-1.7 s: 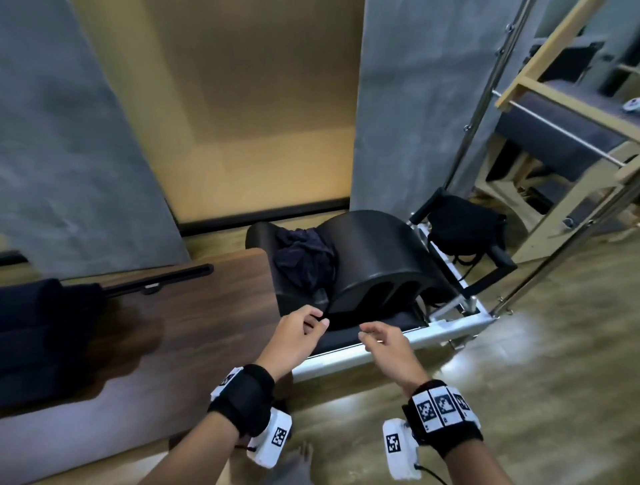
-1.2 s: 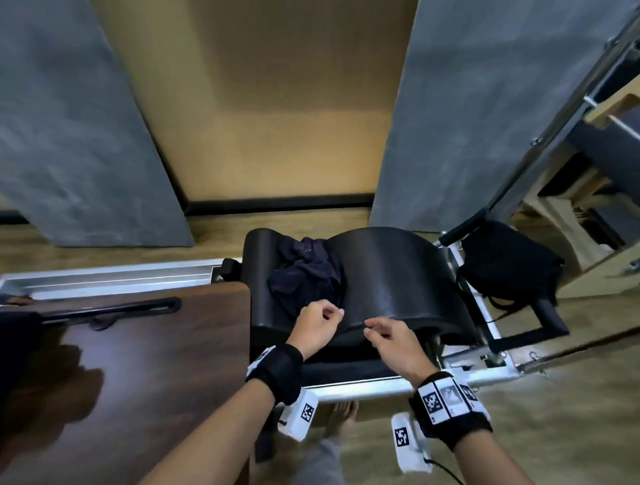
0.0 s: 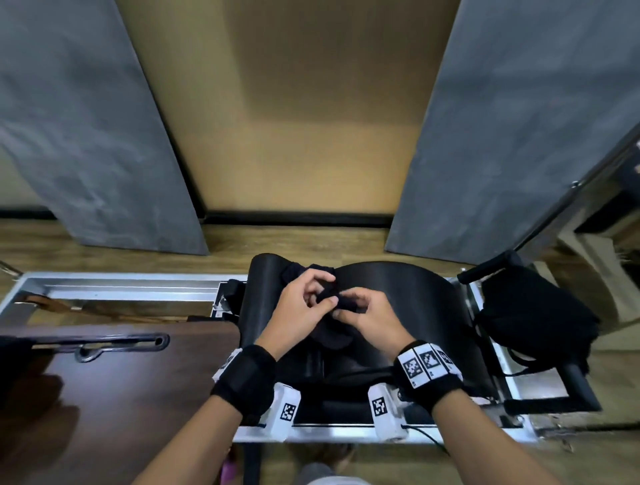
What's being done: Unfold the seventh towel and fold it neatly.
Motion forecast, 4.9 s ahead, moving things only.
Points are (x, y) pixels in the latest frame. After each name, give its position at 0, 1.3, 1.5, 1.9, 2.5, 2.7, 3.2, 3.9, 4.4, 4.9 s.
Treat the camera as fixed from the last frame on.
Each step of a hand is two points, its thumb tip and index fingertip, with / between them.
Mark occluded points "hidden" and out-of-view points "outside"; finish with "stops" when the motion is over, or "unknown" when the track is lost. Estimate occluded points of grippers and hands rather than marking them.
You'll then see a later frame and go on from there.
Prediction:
dark navy towel with white logo: (332, 318) outside outside outside outside outside outside (125, 463) outside outside
left hand: (335, 299)/(335, 285) outside outside outside outside outside outside (51, 361)/(51, 335) outside outside
right hand: (334, 315)/(336, 297) outside outside outside outside outside (183, 375)/(185, 373) (206, 356)/(222, 336) outside outside

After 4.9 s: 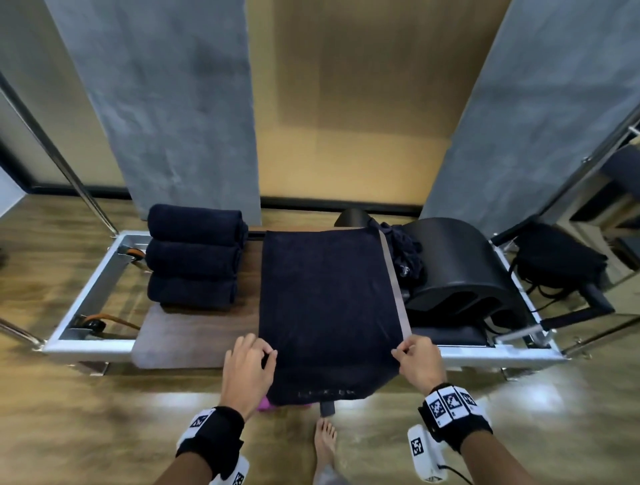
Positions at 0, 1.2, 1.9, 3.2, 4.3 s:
dark navy towel with white logo: (328, 318) (327, 300) (326, 304) (334, 265) (333, 260)
left hand: (273, 352)/(270, 358) (290, 305)/(274, 301) (304, 354)/(293, 343) (276, 229)/(279, 233) (280, 226)/(281, 221)
right hand: (393, 351)/(399, 355) (364, 310)/(375, 308) (372, 346)/(369, 339) (392, 229)/(392, 227) (386, 224)/(393, 226)

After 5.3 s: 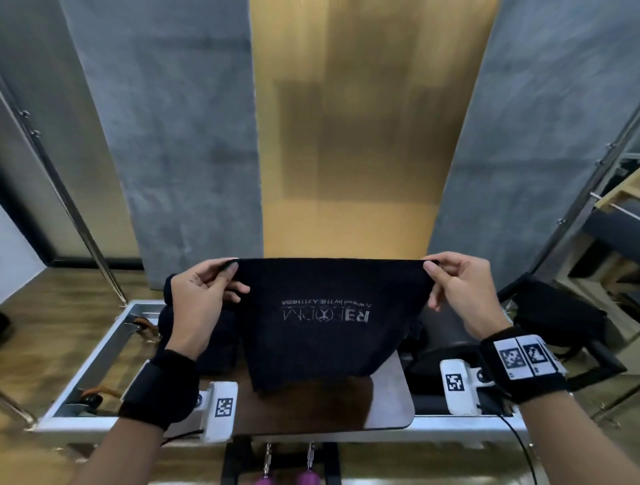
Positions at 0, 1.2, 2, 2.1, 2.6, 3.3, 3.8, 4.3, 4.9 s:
dark navy towel with white logo: (325, 318) (320, 348) (330, 367) (329, 368) (326, 366) (323, 361) (318, 364) (317, 378) (324, 361)
left hand: (233, 266)/(235, 263) (255, 375)/(255, 400) (326, 349)/(317, 320) (329, 355)/(318, 318) (329, 362)/(320, 318) (325, 356)/(315, 329) (267, 449)/(286, 392) (270, 405)/(268, 406) (278, 322)/(271, 313)
right hand: (427, 264)/(423, 265) (394, 369)/(390, 380) (371, 317)/(367, 314) (370, 313)/(364, 307) (377, 292)/(380, 300) (359, 339)/(359, 338) (377, 444)/(352, 391) (378, 414)/(377, 411) (368, 322)/(370, 316)

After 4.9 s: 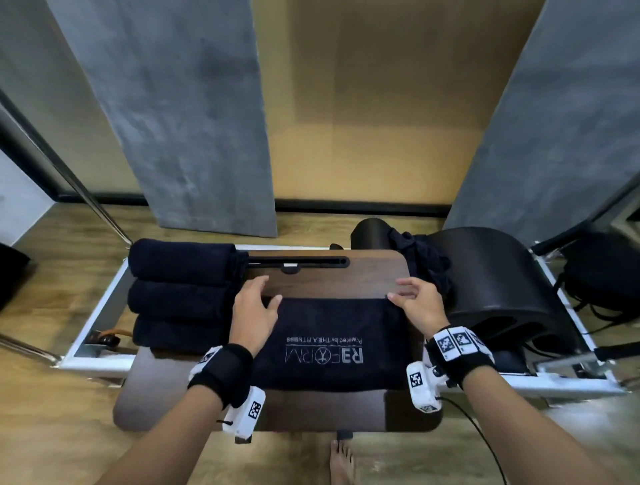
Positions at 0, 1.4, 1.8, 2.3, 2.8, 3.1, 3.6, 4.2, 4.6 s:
dark navy towel with white logo: (333, 344) (331, 363) (331, 365) (331, 358) (331, 357) (332, 353) (336, 346) (337, 335) (337, 327)
left hand: (277, 298)/(269, 285) (300, 442)/(312, 408) (294, 431)/(302, 430) (299, 398)/(285, 395) (323, 413)/(318, 396) (314, 384)/(311, 378) (304, 367)/(302, 373) (315, 344)/(301, 347) (314, 348)/(310, 331)
right hand: (391, 297)/(393, 289) (356, 463)/(348, 426) (359, 422)/(350, 410) (358, 440)/(355, 416) (373, 404)/(355, 383) (350, 418)/(358, 390) (370, 387)/(348, 363) (352, 381)/(353, 364) (356, 344)/(356, 335)

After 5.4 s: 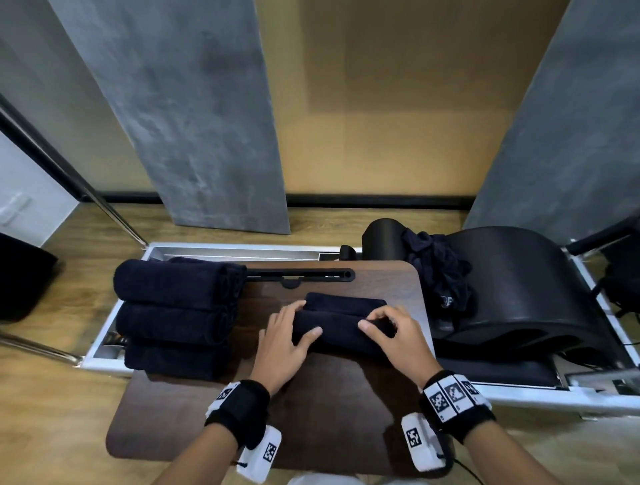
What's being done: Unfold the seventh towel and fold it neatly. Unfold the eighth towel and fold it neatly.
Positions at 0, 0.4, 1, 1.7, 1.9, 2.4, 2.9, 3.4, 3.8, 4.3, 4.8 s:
dark navy towel with white logo: (342, 326) (346, 311) (340, 347) (181, 393) (180, 390) (178, 391) (181, 390) (179, 392) (165, 398) stops
left hand: (318, 329)/(308, 305) (322, 285)/(307, 299) (309, 318)/(294, 328) (126, 382)/(126, 377) (125, 378)/(126, 379) (124, 378)/(125, 384) (109, 395)/(117, 389) (107, 384)/(117, 394) (70, 397)/(78, 407) (277, 404)/(273, 427) (515, 414)/(512, 426)
right hand: (362, 325)/(369, 323) (367, 296)/(378, 303) (361, 330)/(376, 335) (195, 399)/(215, 382) (190, 391)/(211, 381) (187, 392)/(217, 378) (193, 406)/(215, 384) (189, 394)/(209, 390) (192, 401)/(216, 393) (334, 416)/(335, 412) (536, 431)/(522, 427)

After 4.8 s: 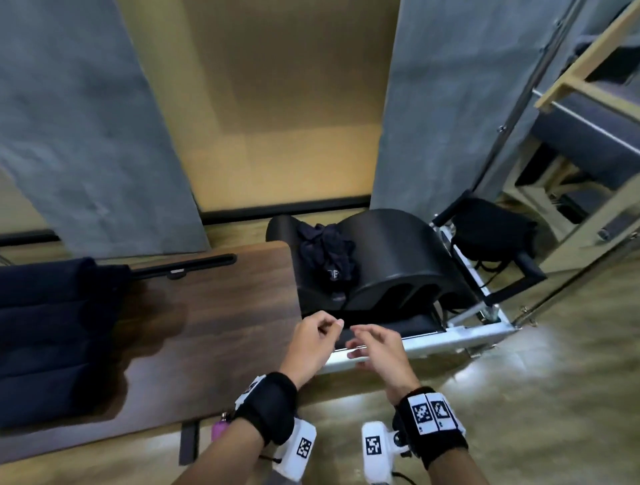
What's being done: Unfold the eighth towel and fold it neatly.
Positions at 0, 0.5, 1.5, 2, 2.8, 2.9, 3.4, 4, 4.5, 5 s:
dark navy towel with white logo: (326, 255) (326, 255) (355, 251) (350, 331) (220, 398) (209, 396) (158, 463) (163, 444) (170, 425) (206, 375)
left hand: (339, 323)/(339, 332) (356, 262)/(356, 266) (354, 204)/(358, 203) (340, 301)/(339, 284) (149, 418)/(155, 363) (142, 449)/(123, 400) outside/(16, 476) outside outside (23, 318)/(32, 330)
right hand: (356, 332)/(348, 333) (384, 268)/(380, 271) (369, 220)/(359, 194) (359, 250)/(356, 248) (189, 349)/(184, 380) (178, 344)/(156, 393) (60, 449)/(57, 437) (37, 470)/(78, 422) (208, 379)/(204, 377) (267, 283)/(263, 293)

